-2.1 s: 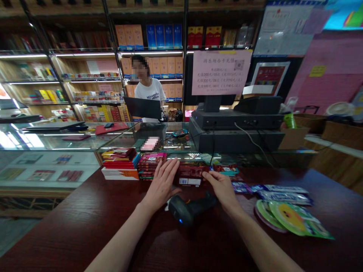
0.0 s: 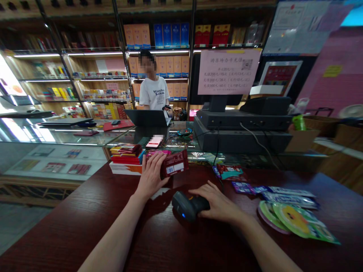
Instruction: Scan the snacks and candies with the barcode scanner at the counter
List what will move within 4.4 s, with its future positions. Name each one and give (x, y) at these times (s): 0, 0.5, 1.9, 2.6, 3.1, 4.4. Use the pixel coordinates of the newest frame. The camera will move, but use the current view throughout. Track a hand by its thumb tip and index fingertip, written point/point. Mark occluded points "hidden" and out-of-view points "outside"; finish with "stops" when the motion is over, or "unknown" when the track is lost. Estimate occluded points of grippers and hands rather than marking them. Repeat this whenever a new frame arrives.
black barcode scanner: (189, 206) (189, 201) (203, 196) (201, 206) stops
dark red and green snack packet: (174, 163) (171, 163) (171, 163) (172, 163) (182, 167) (193, 171)
left hand: (167, 174)/(166, 156) (165, 174)/(164, 155) (165, 174)/(163, 155) (166, 174)/(164, 156) (174, 177)/(174, 160) (177, 176)/(176, 158)
right hand: (201, 218)/(189, 193) (198, 213)/(190, 194) (210, 207)/(203, 191) (210, 216)/(201, 199) (207, 173)/(205, 168) (208, 172)/(206, 174)

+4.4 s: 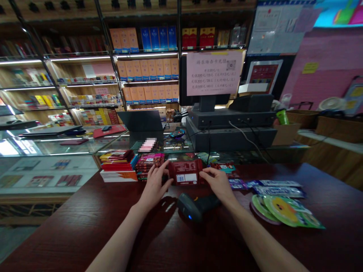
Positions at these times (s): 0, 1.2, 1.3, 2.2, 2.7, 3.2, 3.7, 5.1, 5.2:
dark red and green snack packet: (186, 172) (150, 157) stops
left hand: (170, 179)/(169, 160) (133, 159)/(137, 160) (133, 159)/(138, 160) (142, 165)/(144, 158) (141, 164)/(143, 158) (141, 164)/(145, 158) (159, 165)/(163, 160) (211, 170)/(217, 168) (210, 169)/(215, 168)
right hand: (200, 172)/(199, 174) (166, 156)/(164, 158) (166, 157)/(164, 159) (157, 166)/(161, 159) (156, 163)/(159, 158) (159, 165)/(160, 156) (180, 168)/(179, 160) (242, 172)/(237, 175) (243, 171)/(239, 175)

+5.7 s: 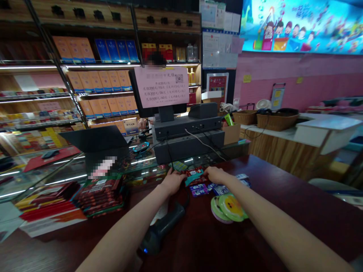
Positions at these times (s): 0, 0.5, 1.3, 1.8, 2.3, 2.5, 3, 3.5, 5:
black barcode scanner: (161, 230) (161, 230) (161, 230) (161, 230) (161, 230) (161, 230) (161, 230) (161, 230) (162, 215)
dark red and teal snack packet: (195, 178) (194, 174) (164, 178) (144, 185) (144, 187) (142, 190) (139, 198) (141, 200) (132, 193)
left hand: (179, 182)/(187, 179) (180, 181)/(187, 175) (151, 175)/(150, 177) (129, 187)/(131, 173) (141, 202)/(130, 174) (138, 205)/(126, 178) (132, 209)/(128, 185) (132, 211)/(131, 189) (125, 206)/(119, 187)
right hand: (209, 178)/(204, 179) (207, 179)/(203, 180) (176, 173)/(178, 174) (151, 174)/(157, 177) (150, 170)/(158, 175) (148, 173)/(155, 177) (149, 182)/(156, 184) (153, 185)/(153, 183) (172, 219)/(158, 202)

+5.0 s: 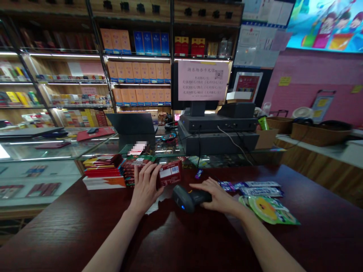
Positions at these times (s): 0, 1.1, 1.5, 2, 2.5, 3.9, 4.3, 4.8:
black barcode scanner: (191, 199) (206, 191) (206, 192) (194, 204) (192, 206) stops
dark red and teal snack packet: (169, 173) (164, 170) (164, 171) (165, 171) (165, 171) (178, 178) (178, 176) (178, 174)
left hand: (162, 182)/(161, 165) (158, 180)/(157, 163) (158, 180)/(157, 163) (159, 181)/(156, 163) (159, 181)/(157, 164) (167, 185)/(168, 166) (165, 183)/(163, 163) (161, 178)/(163, 175)
right hand: (202, 204)/(190, 187) (215, 200)/(204, 184) (216, 200)/(204, 184) (207, 213)/(196, 198) (200, 204)/(194, 193) (191, 178)/(192, 179) (192, 175)/(192, 177) (193, 175)/(192, 176)

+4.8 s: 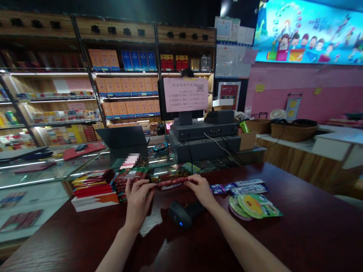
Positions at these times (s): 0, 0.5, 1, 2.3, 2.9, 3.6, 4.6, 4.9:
dark red and teal snack packet: (171, 183) (165, 181) (143, 171) (130, 171) stops
left hand: (154, 188)/(156, 185) (148, 185)/(151, 185) (124, 175)/(128, 175) (114, 173)/(118, 175) (124, 182)/(128, 173) (124, 180)/(128, 173) (149, 179)/(155, 173) (165, 182)/(171, 177)
right hand: (186, 181)/(185, 183) (182, 178)/(179, 177) (167, 174)/(157, 167) (152, 178)/(141, 168) (140, 182)/(138, 168) (144, 181)/(140, 172) (175, 181)/(171, 169) (191, 180)/(187, 171)

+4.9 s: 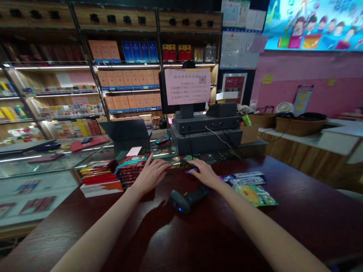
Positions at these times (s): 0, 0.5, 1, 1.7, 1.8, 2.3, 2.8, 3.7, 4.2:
green and yellow round candy pack: (253, 195) (253, 195) (253, 195) (253, 195) (253, 195) (237, 185) (230, 182) (199, 171) (177, 175)
left hand: (165, 172)/(171, 167) (188, 176)/(191, 172) (216, 185)/(216, 179) (257, 216)/(246, 183) (255, 213)/(246, 185) (236, 197)/(230, 178) (235, 191)/(224, 174) (193, 181)/(192, 165) (168, 183)/(168, 171)
right hand: (191, 171)/(187, 162) (205, 175)/(200, 169) (222, 174)/(217, 170) (234, 174)/(228, 172) (235, 174)/(229, 172) (234, 171)/(229, 172) (231, 172)/(227, 174) (204, 179)/(202, 163) (184, 182)/(181, 168)

